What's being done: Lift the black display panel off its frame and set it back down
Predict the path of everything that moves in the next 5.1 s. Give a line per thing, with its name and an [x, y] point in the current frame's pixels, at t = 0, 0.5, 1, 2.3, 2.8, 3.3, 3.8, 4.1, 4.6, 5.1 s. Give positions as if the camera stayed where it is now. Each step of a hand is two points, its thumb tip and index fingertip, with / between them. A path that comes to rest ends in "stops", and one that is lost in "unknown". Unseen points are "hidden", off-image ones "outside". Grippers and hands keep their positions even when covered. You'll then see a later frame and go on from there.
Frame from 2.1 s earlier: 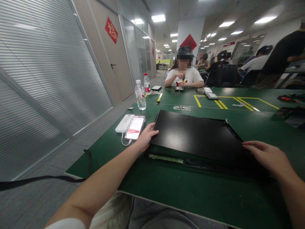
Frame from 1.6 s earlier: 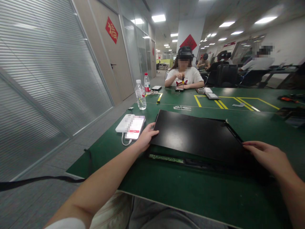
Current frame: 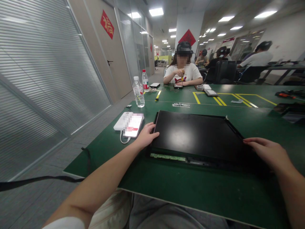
left hand: [159, 134]/[159, 127] [159, 138]/[159, 132] [159, 138]/[158, 133] [161, 153]/[169, 144] [163, 145]/[165, 134] [154, 135]/[154, 133] [156, 131]/[158, 124] [158, 128]/[156, 122] [162, 131]/[157, 123] [163, 131]/[162, 121]

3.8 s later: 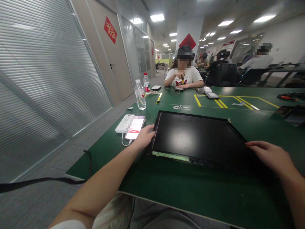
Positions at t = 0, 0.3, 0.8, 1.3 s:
left hand: [158, 133]/[159, 127] [160, 131]/[157, 125] [163, 134]/[158, 126] [164, 134]/[163, 124]

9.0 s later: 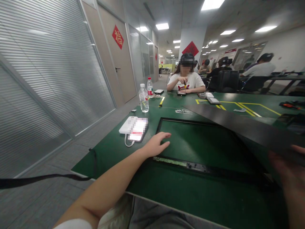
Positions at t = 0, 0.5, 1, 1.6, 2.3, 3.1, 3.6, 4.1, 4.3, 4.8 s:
black display panel: hidden [214, 132] [206, 133] [199, 134] [198, 136] [199, 139] stops
left hand: [169, 143]/[173, 137] [155, 125]/[159, 124] [153, 125]/[155, 121] [157, 129]/[163, 120] [157, 130]/[160, 123] [161, 134]/[164, 128] [162, 134]/[164, 128] [162, 133]/[162, 126] [162, 133]/[162, 126] [161, 135]/[160, 128]

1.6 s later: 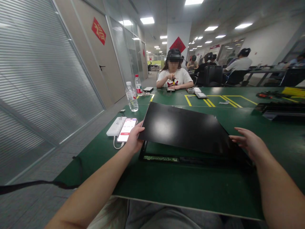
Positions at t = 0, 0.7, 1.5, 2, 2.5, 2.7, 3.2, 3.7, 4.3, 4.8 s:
black display panel: [187, 129] [186, 131] [187, 134] stops
left hand: [146, 128]/[151, 118] [145, 130]/[149, 122] [150, 133]/[154, 126] [152, 132]/[154, 126] [152, 131]/[152, 124] [152, 132]/[151, 124] [151, 134]/[150, 127] [151, 134]/[150, 126] [151, 133]/[151, 127] [151, 138]/[150, 133]
right hand: [236, 132]/[233, 129] [233, 132]/[232, 130] [234, 132]/[234, 132] [233, 134]/[231, 135] unknown

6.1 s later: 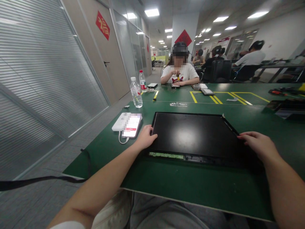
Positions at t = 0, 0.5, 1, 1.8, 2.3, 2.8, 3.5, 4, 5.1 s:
left hand: [157, 136]/[155, 133] [156, 137]/[156, 132] [158, 139]/[158, 134] [158, 152]/[164, 141] [158, 151]/[165, 144] [157, 151]/[166, 143] [156, 151]/[166, 143] [157, 152]/[166, 143] [163, 149]/[160, 131]

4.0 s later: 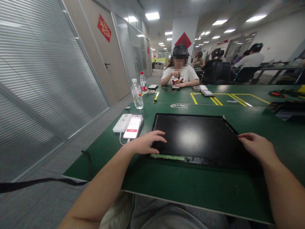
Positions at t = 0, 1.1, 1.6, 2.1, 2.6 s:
black display panel: [194, 136] [195, 136] [199, 138] [201, 133] [197, 134]
black display frame with green circuit strip: [198, 160] [199, 159] [204, 162] [207, 159] [201, 158]
left hand: [158, 154]/[167, 144] [164, 150]/[161, 132] [159, 135]/[156, 126] [160, 133]/[157, 122] [161, 133]/[156, 122]
right hand: [240, 138]/[238, 139] [239, 140]/[237, 139] [243, 139]/[242, 141] [246, 140]/[245, 142] [241, 139]/[240, 141]

